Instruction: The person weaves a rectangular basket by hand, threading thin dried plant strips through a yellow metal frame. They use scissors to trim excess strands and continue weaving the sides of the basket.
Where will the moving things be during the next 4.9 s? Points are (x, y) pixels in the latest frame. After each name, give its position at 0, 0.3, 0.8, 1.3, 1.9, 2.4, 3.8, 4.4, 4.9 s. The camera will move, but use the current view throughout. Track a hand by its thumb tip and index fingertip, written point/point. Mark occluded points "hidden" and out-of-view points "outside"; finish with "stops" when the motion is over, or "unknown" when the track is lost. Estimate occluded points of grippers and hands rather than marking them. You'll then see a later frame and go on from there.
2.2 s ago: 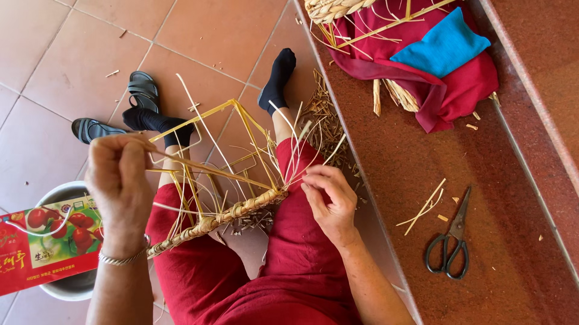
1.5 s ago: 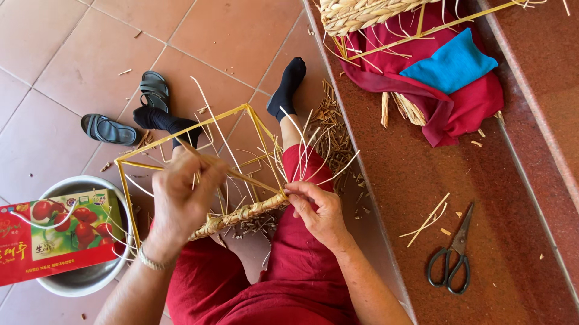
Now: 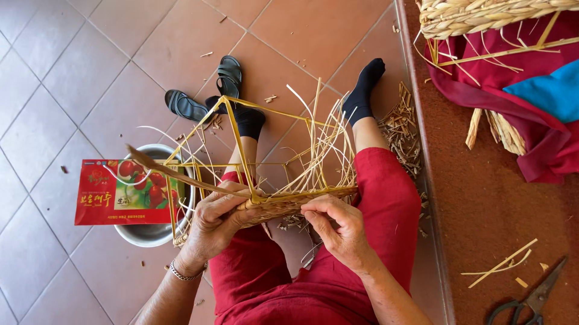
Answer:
yellow metal basket frame with partly woven plant strips: (258, 172) (260, 163) (278, 156) (284, 160) (280, 160) (278, 155) (275, 149) (277, 145) (276, 141)
left hand: (254, 213)/(254, 194) (274, 202)/(276, 183) (316, 194)/(315, 178) (314, 199)/(313, 182) (316, 194)/(309, 183) (283, 206)/(283, 191) (261, 229)/(264, 222) (234, 213)/(238, 210) (256, 163)/(250, 166)
right hand: (308, 213)/(306, 209) (296, 196)/(299, 168) (360, 220)/(352, 225) (390, 218)/(380, 212) (400, 186)/(394, 175) (351, 213)/(347, 205) (272, 192)/(270, 191) (282, 184)/(273, 164) (287, 183)/(273, 157)

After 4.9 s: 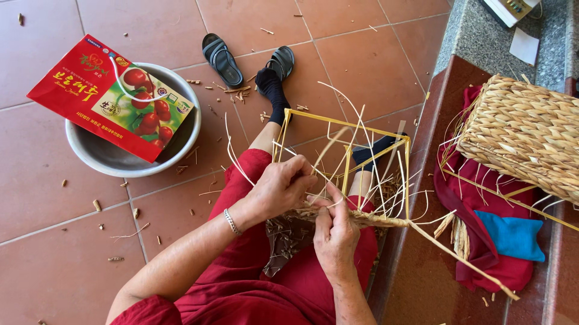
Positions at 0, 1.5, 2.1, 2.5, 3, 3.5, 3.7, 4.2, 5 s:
left hand: (313, 179)/(305, 178) (311, 185)/(308, 184) (299, 188)/(299, 166) (300, 198)/(302, 209) (303, 194)/(287, 211) (294, 171)/(294, 190) (314, 162)/(311, 174) (324, 172)/(321, 176) (302, 193)/(295, 194)
right hand: (325, 209)/(331, 183) (320, 183)/(319, 187) (322, 193)/(322, 189) (311, 219)/(319, 196) (316, 204)/(321, 195) (314, 206)/(323, 190) (320, 194)/(342, 167) (309, 197)/(329, 165) (361, 236)/(370, 227)

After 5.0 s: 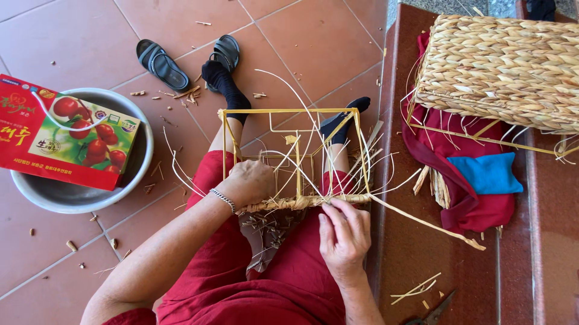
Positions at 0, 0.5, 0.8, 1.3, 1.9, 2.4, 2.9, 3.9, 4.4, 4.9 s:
yellow metal basket frame with partly woven plant strips: (295, 162) (297, 163) (296, 162) (298, 160) (299, 158) (300, 156) (287, 154) (283, 87) (282, 101) (265, 142)
left hand: (266, 183)/(260, 186) (256, 163)/(259, 152) (257, 174)/(260, 163) (270, 221)/(277, 205) (291, 195)/(294, 190) (290, 187)/(284, 183) (185, 219)/(194, 213) (184, 160)/(194, 151) (175, 142)/(177, 138) (184, 176)/(182, 179)
right hand: (322, 213)/(326, 203) (341, 205)/(349, 198) (357, 183)/(365, 173) (400, 163)/(400, 164) (308, 206)/(311, 201) (284, 210)/(286, 200) (219, 202)/(232, 177) (429, 48)/(411, 51) (396, 131)/(391, 129) (350, 164)/(343, 159)

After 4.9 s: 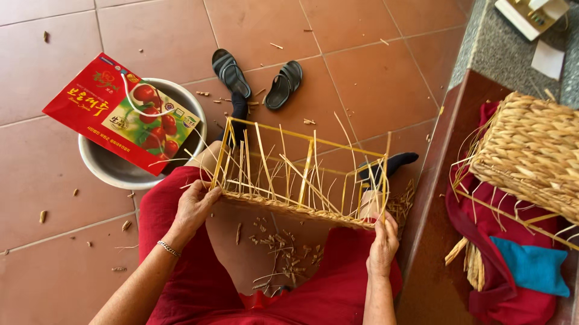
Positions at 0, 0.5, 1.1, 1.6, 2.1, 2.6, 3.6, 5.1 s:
yellow metal basket frame with partly woven plant strips: (303, 176) (305, 182) (305, 181) (306, 180) (300, 196) (302, 191) (304, 180) (272, 164)
black-handled scissors: hidden hidden hidden hidden outside outside (293, 273) (258, 234)
left hand: (219, 189)/(216, 190) (237, 203)/(231, 198) (275, 190)/(273, 203) (267, 198)/(271, 192) (239, 214)/(239, 217) (251, 219)/(252, 220) (263, 216)/(265, 216) (169, 151)/(167, 151)
right hand: (381, 221)/(375, 213) (375, 231)/(381, 226) (325, 220)/(333, 211) (345, 245)/(349, 237) outside outside (307, 286)/(284, 261) (271, 251)/(252, 229)

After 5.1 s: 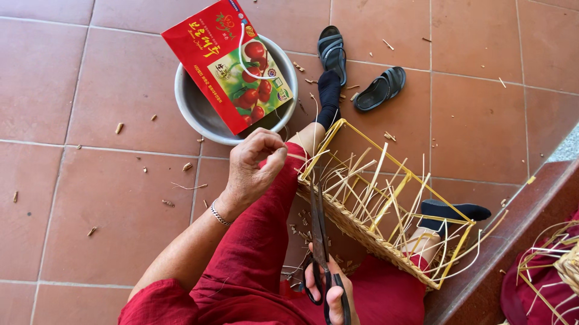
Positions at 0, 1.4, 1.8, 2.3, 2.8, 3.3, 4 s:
black-handled scissors: (321, 255) (291, 242) (292, 241) (291, 240) (299, 247) (300, 242) (344, 300)
left hand: (283, 149)/(280, 149) (264, 190)/(267, 191) (264, 187)/(270, 189) (266, 190)/(272, 194) (269, 187)/(277, 190) (264, 184)/(269, 191) (308, 213)/(311, 183)
right hand: (343, 290)/(314, 245) (285, 281)/(311, 237) (289, 279)/(314, 238) (291, 267)/(309, 233) (295, 281)/(321, 240) (299, 270)/(317, 233) (333, 312)/(351, 285)

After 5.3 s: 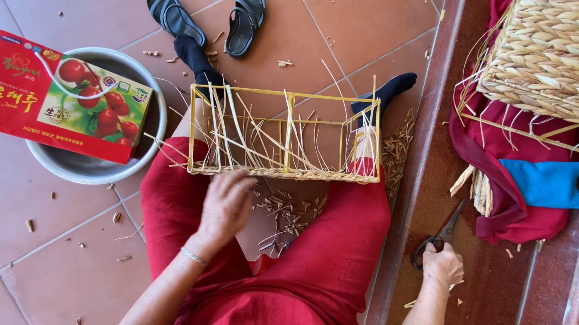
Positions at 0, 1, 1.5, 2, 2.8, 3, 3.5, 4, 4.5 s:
left hand: (247, 191)/(248, 173) (319, 160)/(318, 132) (316, 162)/(314, 130) (321, 168)/(316, 161) (246, 192)/(249, 171) (233, 172)/(229, 143) (267, 165)/(248, 164) (230, 166)/(232, 143) (244, 152)/(250, 138)
right hand: (428, 239)/(449, 239) (322, 178)/(321, 153) (325, 178)/(328, 152) (325, 176)/(328, 153) (296, 181)/(293, 172) (254, 180)/(240, 170) (263, 174)/(260, 149) (251, 178)/(242, 172) (274, 166)/(256, 146)

